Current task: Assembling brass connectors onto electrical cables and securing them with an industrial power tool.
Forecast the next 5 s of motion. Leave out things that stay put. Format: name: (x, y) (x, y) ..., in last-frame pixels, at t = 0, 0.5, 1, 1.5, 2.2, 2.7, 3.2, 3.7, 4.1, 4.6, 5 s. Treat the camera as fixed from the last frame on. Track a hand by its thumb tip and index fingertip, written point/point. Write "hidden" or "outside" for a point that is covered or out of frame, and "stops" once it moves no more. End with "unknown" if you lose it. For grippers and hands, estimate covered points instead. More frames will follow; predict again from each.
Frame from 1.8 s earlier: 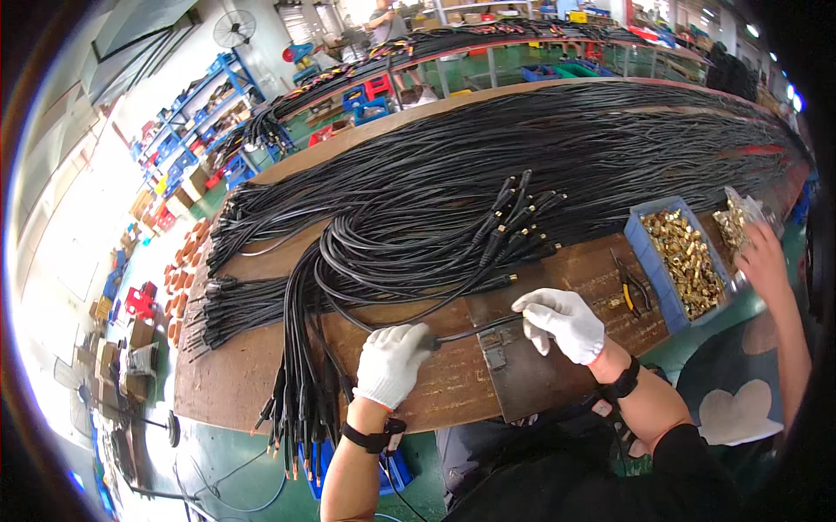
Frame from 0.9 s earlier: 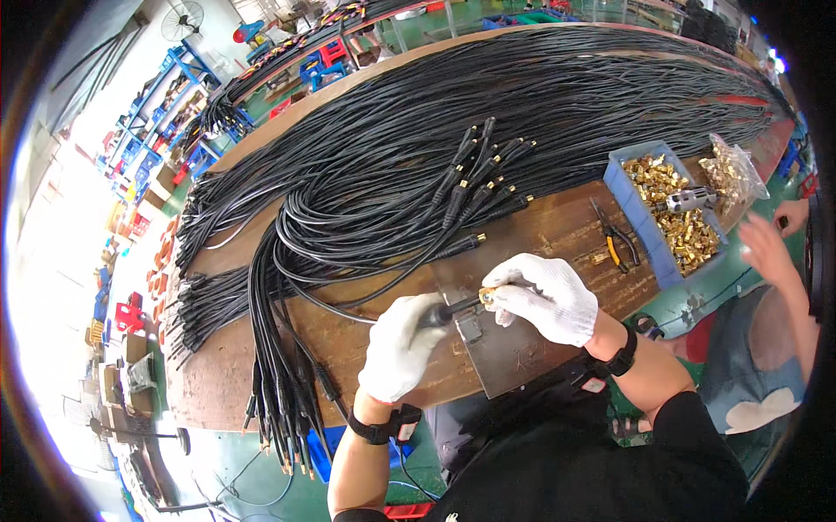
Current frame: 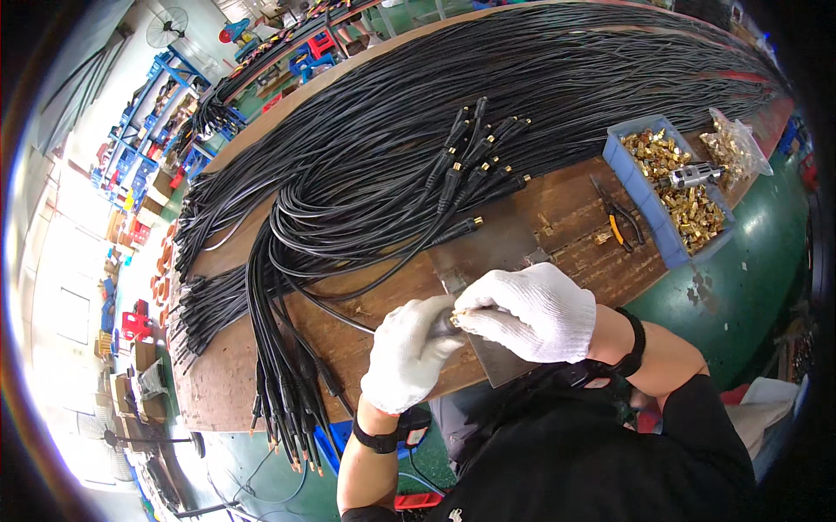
black cable with sleeve and brass connector: (444, 324) (469, 304) (419, 238) (398, 239) (418, 257) (435, 316) hidden hidden hidden hidden hidden
bundle of black cables with brass ends: (425, 209) (425, 209) (425, 209) (425, 209) (425, 209) (425, 209) (425, 209) (413, 203) (420, 220) (375, 141) (308, 97)
left hand: (464, 341)/(451, 301) (470, 318)/(460, 288) (379, 248)/(399, 229) (430, 220)/(436, 224) (367, 238)/(404, 247) (369, 272)/(420, 276) (443, 286)/(411, 231) (401, 234)/(389, 173) (407, 245)/(400, 199) (362, 158)/(363, 143) (291, 111)/(290, 94)
right hand: (470, 324)/(470, 307) (487, 296)/(487, 288) (442, 208)/(437, 225) (404, 220)/(405, 237) (472, 202)/(454, 205) (441, 342)/(432, 293) (537, 251)/(530, 232) (611, 313)/(607, 299) (603, 301)/(600, 287) (552, 254)/(542, 245) (540, 236)/(533, 235)

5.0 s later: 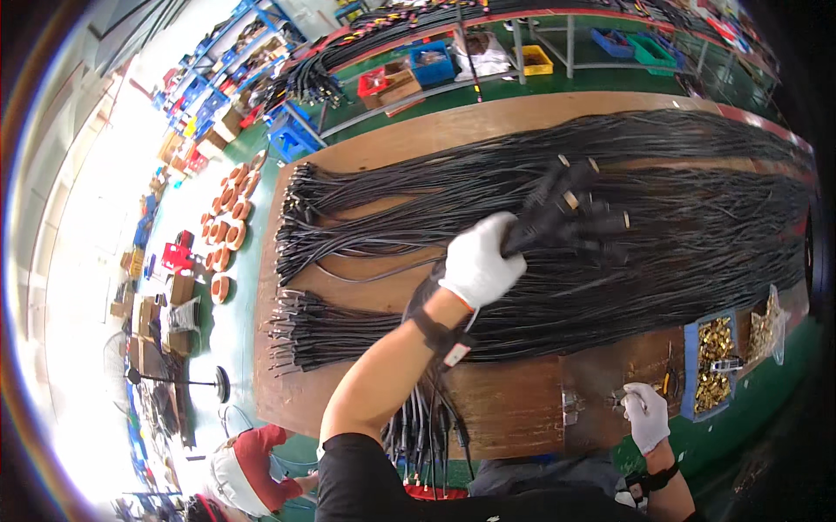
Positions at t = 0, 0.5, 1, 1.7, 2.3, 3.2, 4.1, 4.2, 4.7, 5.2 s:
bundle of black cables with brass ends: (526, 232) (309, 238) (306, 264) (313, 253) (313, 253) (313, 253) (313, 253) (313, 253) hidden hidden
single black cable: hidden (459, 279) (459, 279) (459, 279) (464, 298) (394, 201) hidden hidden hidden hidden
left hand: (515, 252)/(510, 222) (302, 237)/(313, 234) (299, 273)/(310, 278) (324, 320)/(323, 322) (512, 306)/(512, 304) (381, 212)/(386, 209) (406, 318)/(401, 314) (436, 341)/(432, 338) (608, 366)/(600, 357) (702, 464)/(704, 461)
right hand: (630, 399)/(626, 392) (582, 426)/(585, 418) (573, 412)/(574, 406) (559, 421)/(563, 415) (569, 438)/(574, 431) (573, 444)/(577, 437) (610, 454)/(613, 450) (623, 466)/(624, 463) (638, 482)/(634, 480) (638, 516)/(637, 515)

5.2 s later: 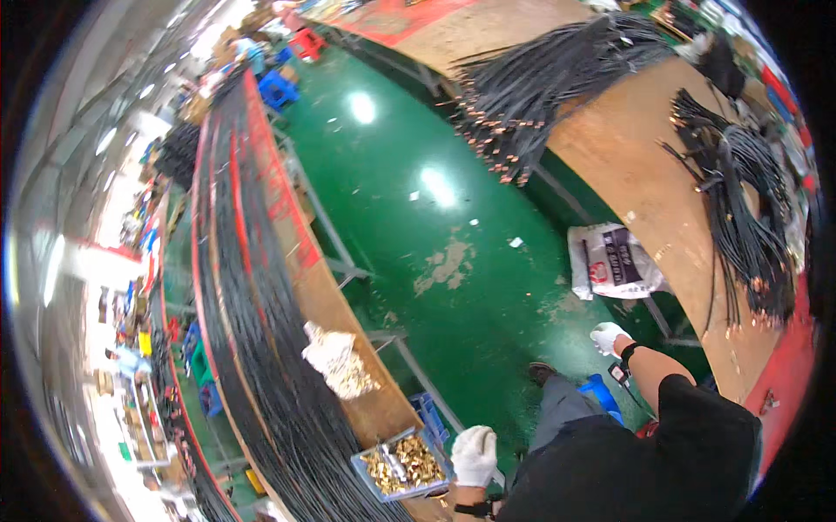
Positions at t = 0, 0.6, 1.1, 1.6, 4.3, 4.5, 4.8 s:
left hand: (490, 434)/(487, 432) (454, 350)/(453, 347) (414, 218)/(413, 217) (390, 204)/(389, 210) (296, 93)/(298, 99) (297, 92)/(300, 97) (299, 85)/(301, 91)
right hand: (593, 337)/(593, 340) (593, 342)/(596, 347) (556, 329)/(558, 336) (499, 212)/(505, 217) unknown

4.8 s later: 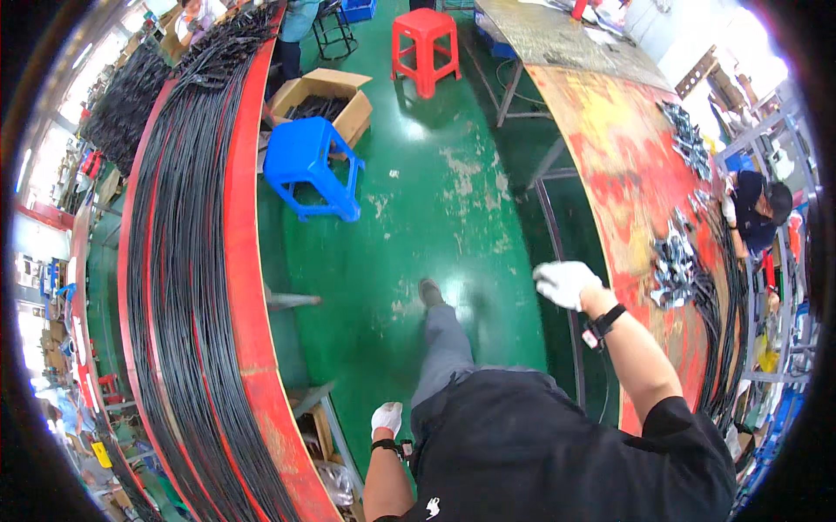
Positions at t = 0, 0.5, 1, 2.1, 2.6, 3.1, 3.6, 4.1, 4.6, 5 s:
pale air hose with dark coupler: hidden hidden hidden (531, 106) (531, 106) (541, 120) (524, 94) (404, 57) (332, 50) (345, 105)
left hand: (398, 403)/(396, 405) (370, 218)/(368, 225) (377, 182)/(374, 195) (367, 146)/(364, 155) (368, 172)/(367, 178) (433, 167)/(432, 169) (414, 176)/(415, 178) (373, 154)/(372, 161) (388, 99)/(371, 96) (399, 128)/(397, 137)
right hand: (541, 285)/(541, 277) (557, 245)/(553, 249) (498, 111)/(503, 118) (484, 100)/(489, 105) (520, 109)/(524, 111) (543, 125)/(552, 121) (523, 97)/(529, 100) (409, 57)/(413, 64) (334, 54)/(325, 66) (352, 106)/(350, 113)

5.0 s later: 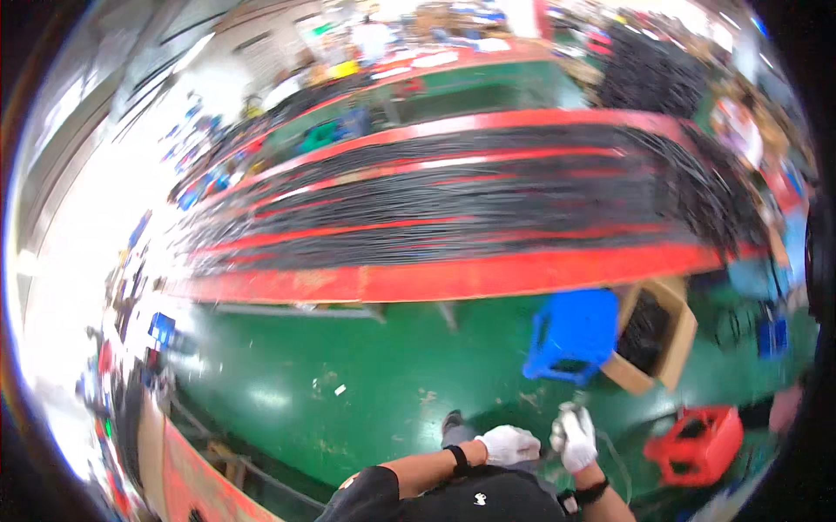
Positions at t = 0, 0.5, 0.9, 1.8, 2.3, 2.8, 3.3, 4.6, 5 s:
pale air hose with dark coupler: (575, 405) (385, 323) (288, 265) (179, 297) (160, 290) (153, 283) (151, 267) (143, 272) (139, 272)
left hand: (533, 454)/(531, 449) (305, 398)/(307, 400) (303, 438)/(309, 447) (251, 409)/(261, 414) (222, 372)/(231, 376) (202, 373)/(210, 377) (169, 355)/(174, 361) (144, 291)/(145, 290) (145, 276)/(147, 274)
right hand: (566, 414)/(564, 409) (385, 324)/(384, 330) (287, 270)/(287, 273) (182, 304)/(184, 300) (160, 295)/(163, 295) (154, 288)/(156, 287) (151, 271)/(151, 271) (142, 274)/(145, 273) (138, 272)/(142, 273)

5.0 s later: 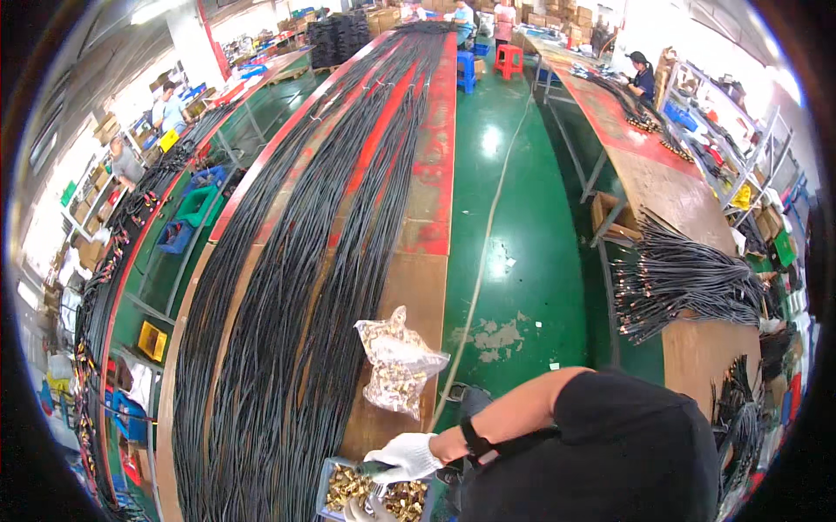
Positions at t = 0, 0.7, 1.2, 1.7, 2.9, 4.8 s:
pale air hose with dark coupler: (375, 466) outside (527, 457) (538, 450) (468, 500) (441, 408)
left hand: (373, 501)/(358, 500) outside (534, 493)/(529, 479) (523, 511)/(522, 513) outside (458, 369)/(473, 364)
right hand: (377, 480)/(374, 469) outside (496, 501)/(485, 498) (516, 469)/(510, 472) (514, 465)/(523, 463) (585, 371)/(577, 369)

